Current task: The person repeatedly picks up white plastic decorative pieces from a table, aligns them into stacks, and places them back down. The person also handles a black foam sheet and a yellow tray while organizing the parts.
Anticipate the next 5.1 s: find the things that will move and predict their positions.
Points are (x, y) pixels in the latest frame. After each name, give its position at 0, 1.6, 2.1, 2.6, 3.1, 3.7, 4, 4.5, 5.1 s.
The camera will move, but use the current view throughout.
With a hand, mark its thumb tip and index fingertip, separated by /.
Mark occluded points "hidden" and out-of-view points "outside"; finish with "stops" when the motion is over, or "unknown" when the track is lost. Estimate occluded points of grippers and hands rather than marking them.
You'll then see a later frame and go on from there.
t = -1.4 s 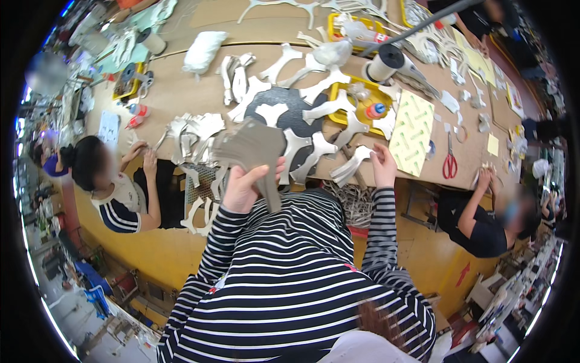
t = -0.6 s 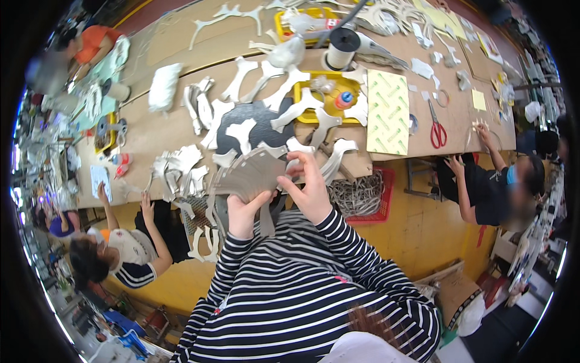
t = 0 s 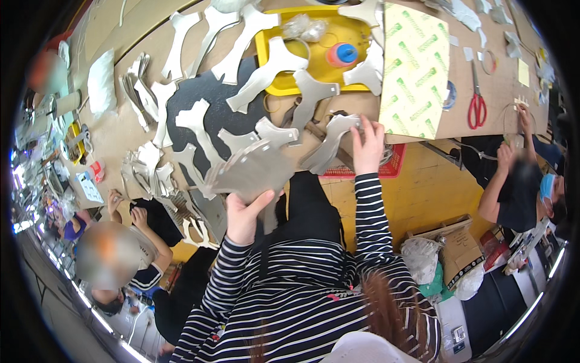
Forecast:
fanned bunch of silver-white Y-shaped pieces: (252, 172) (271, 179) (275, 177) (270, 177) (264, 179) (329, 159) (324, 159) (336, 145) (293, 163)
small hammer: (313, 128) (313, 128) (313, 128) (313, 128) (313, 128) (345, 145) (364, 155) (399, 176) (192, 130)
left hand: (271, 194)/(271, 182) (277, 192)/(279, 181) (271, 192)/(280, 184) (269, 185)/(277, 177) (275, 198)/(268, 177) (326, 174)/(326, 161) (320, 177)/(324, 165) (328, 165)/(319, 158) (297, 185)/(298, 167)
right hand: (354, 129)/(363, 117) (291, 171)/(290, 160) (295, 165)/(298, 148) (294, 171)/(294, 156) (298, 170)/(298, 158) (338, 172)/(345, 161) (348, 175)/(355, 160) (415, 203)/(425, 185) (253, 155)/(251, 129)

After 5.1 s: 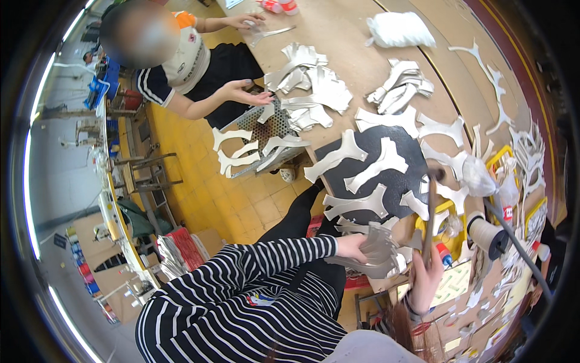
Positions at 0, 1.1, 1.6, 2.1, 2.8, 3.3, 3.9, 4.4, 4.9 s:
fanned bunch of silver-white Y-shaped pieces: (376, 251) (354, 202) (374, 216) (378, 221) (376, 229) (374, 227) (369, 255) (366, 259) (362, 264)
small hammer: (430, 213) hidden (260, 22) stops
left hand: (365, 263)/(369, 253) (354, 220)/(357, 203) (370, 238)/(375, 219) (370, 243)/(377, 221) (366, 237)/(370, 224) (358, 252)/(370, 228) (344, 268)/(358, 255) (340, 270)/(358, 254) (334, 274)/(355, 256)
right hand: (414, 254)/(421, 241) (378, 225)/(390, 208) (384, 242)/(399, 239) (384, 250)/(394, 245) (389, 256)/(398, 252) (389, 257)/(396, 253) (391, 236)/(398, 232) (388, 240)/(396, 232) (382, 247)/(389, 246)

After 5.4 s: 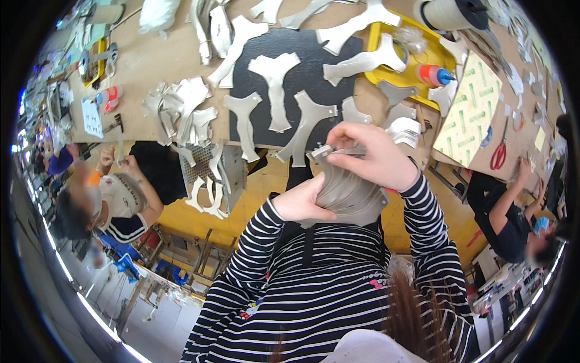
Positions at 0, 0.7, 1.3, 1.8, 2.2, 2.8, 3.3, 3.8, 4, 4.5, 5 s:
fanned bunch of silver-white Y-shaped pieces: (349, 191) (343, 194) (354, 189) (367, 214) (372, 220) (361, 210) (319, 189) (258, 166) (236, 183) (256, 176) (259, 175)
few silver-white Y-shaped pieces: hidden hidden (415, 130) (354, 178) (356, 164) (346, 140) (359, 101) (269, 67) (241, 48) (248, 49) hidden
left hand: (334, 217)/(341, 175) (326, 219)/(337, 192) (336, 215)/(350, 186) (340, 233)/(363, 206) (349, 240)/(373, 205) (339, 235)/(361, 196) (300, 226)/(307, 176) (257, 205)/(243, 148) (239, 219)/(222, 168) (253, 212)/(239, 161) (252, 213)/(248, 167)
right hand: (338, 155)/(340, 147) (385, 127)/(388, 122) (425, 138)/(426, 126) (364, 189)/(364, 181) (379, 173)/(376, 161) (362, 139)/(358, 109) (379, 88)/(380, 70) (276, 39)/(275, 27) (249, 23)/(256, 18) (266, 41)/(258, 17) (259, 43)/(243, 39)

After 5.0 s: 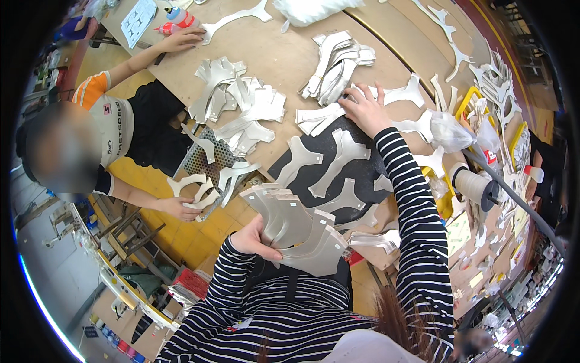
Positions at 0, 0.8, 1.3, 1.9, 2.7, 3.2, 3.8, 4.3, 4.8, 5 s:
fanned bunch of silver-white Y-shaped pieces: (297, 230) (300, 231) (299, 230) (308, 221) (300, 202) (298, 216) (296, 217) (299, 216) (296, 219) (295, 219)
small stack of white Y-shaped pieces: (330, 113) (328, 111) (329, 112) (338, 108) (338, 67) (369, 48) (311, 48) (311, 60) stops
left hand: (278, 258)/(285, 214) (280, 260)/(287, 209) (279, 259)/(286, 208) (290, 256)/(297, 206) (288, 242)/(298, 198) (280, 248)/(288, 196) (278, 247)/(289, 198) (279, 247)/(293, 200) (276, 247)/(287, 198) (275, 247)/(287, 200)
right hand: (348, 113)/(341, 100) (343, 109)/(340, 101) (342, 117)/(334, 102) (352, 115)/(342, 101) (343, 68)/(320, 62) (373, 49)/(361, 44) (309, 49)/(308, 48) (309, 60)/(304, 59) (337, 36)/(347, 21) (341, 39)/(346, 30)

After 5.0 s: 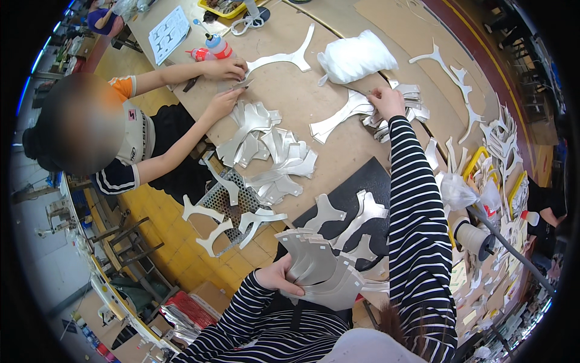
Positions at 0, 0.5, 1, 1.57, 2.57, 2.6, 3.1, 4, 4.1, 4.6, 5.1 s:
fanned bunch of silver-white Y-shaped pieces: (319, 270) (320, 268) (320, 269) (320, 269) (322, 271) (322, 271) (317, 264) (310, 261) (307, 247) (309, 232) (320, 274)
white stuffed plastic bag: (356, 58) (356, 58) (356, 58) (356, 58) (356, 58) (356, 58) (357, 34) (338, 8) hidden hidden hidden
small stack of white Y-shaped pieces: (343, 114) (343, 113) (341, 113) (340, 115) (341, 119) (341, 119) (341, 118) (341, 99) stops
left hand: (301, 295)/(311, 252) (301, 294)/(313, 251) (301, 294)/(313, 251) (301, 293)/(312, 251) (302, 295)/(314, 252) (303, 295)/(314, 252) (298, 290)/(308, 247) (294, 286)/(300, 240) (297, 276)/(294, 230) (314, 264)/(294, 221) (318, 295)/(315, 269)
right hand: (371, 98)/(376, 89) (357, 112)/(355, 106) (360, 103)/(370, 93) (344, 113)/(341, 109) (350, 116)/(350, 113) (349, 120)/(349, 117) (352, 73)/(360, 61) (355, 89)/(360, 77) (359, 86)/(366, 73) (358, 237)/(359, 214) (340, 288)/(343, 277)

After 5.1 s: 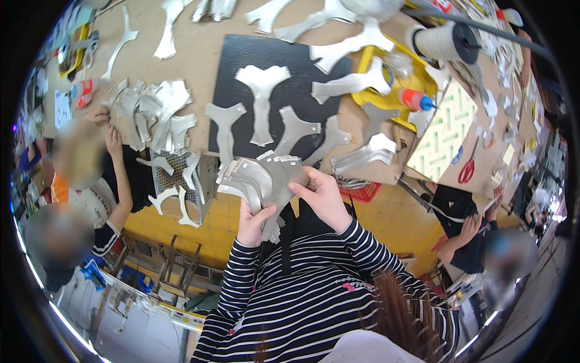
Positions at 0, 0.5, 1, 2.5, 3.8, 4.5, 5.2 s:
fanned bunch of silver-white Y-shaped pieces: (261, 183) (281, 170) (279, 171) (276, 169) (281, 166) (300, 162) (285, 153)
single silver-white Y-shaped piece: hidden hidden hidden hidden (355, 167) (370, 158) (377, 141)
left hand: (275, 208)/(259, 181) (294, 198)/(276, 171) (293, 200)/(276, 173) (287, 195)/(272, 169) (291, 192)/(277, 169) (311, 191)/(296, 162) (307, 182)/(291, 156)
right hand: (292, 186)/(291, 171) (382, 148)/(389, 135) (375, 152)/(384, 139) (375, 159)/(390, 144) (371, 173)/(374, 172) (377, 167)/(380, 161) (385, 148)/(390, 130)

